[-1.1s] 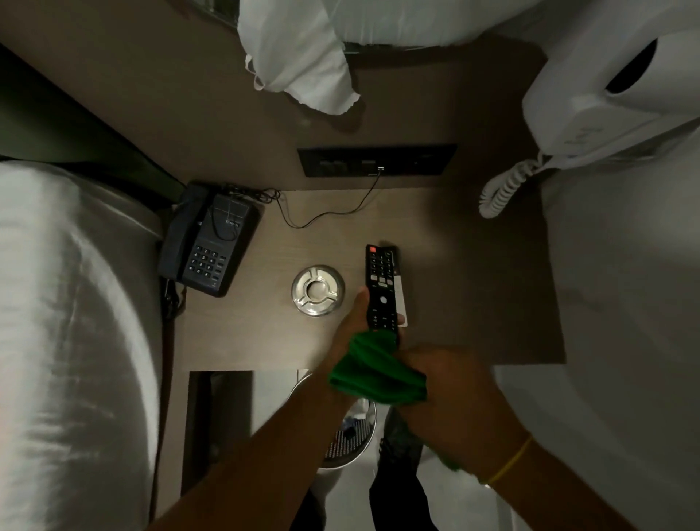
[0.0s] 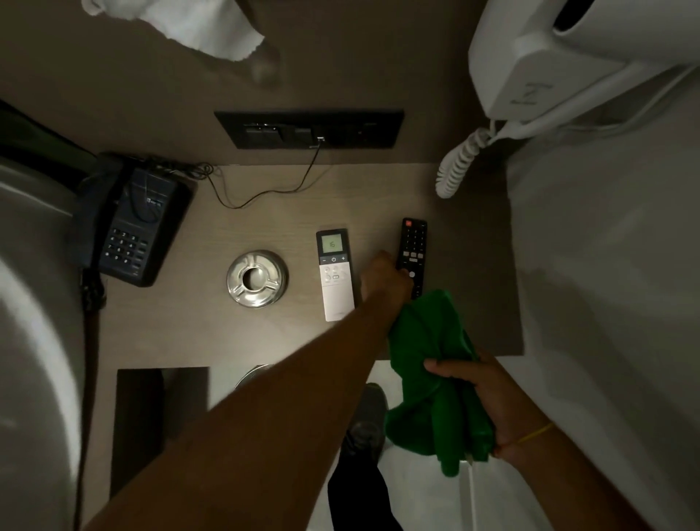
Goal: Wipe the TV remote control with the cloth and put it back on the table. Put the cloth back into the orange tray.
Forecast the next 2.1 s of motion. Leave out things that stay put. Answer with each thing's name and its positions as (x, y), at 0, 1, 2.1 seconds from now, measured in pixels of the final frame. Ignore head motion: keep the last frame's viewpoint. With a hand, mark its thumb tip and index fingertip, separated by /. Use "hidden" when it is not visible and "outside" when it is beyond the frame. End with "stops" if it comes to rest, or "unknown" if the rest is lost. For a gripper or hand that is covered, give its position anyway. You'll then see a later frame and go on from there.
black TV remote control: (411, 261) (389, 282) (389, 282)
green cloth: (435, 383) (93, 339) outside
left hand: (404, 272)/(396, 264) (41, 307)/(97, 305) outside
right hand: (425, 366)/(413, 346) (58, 368)/(65, 321) outside

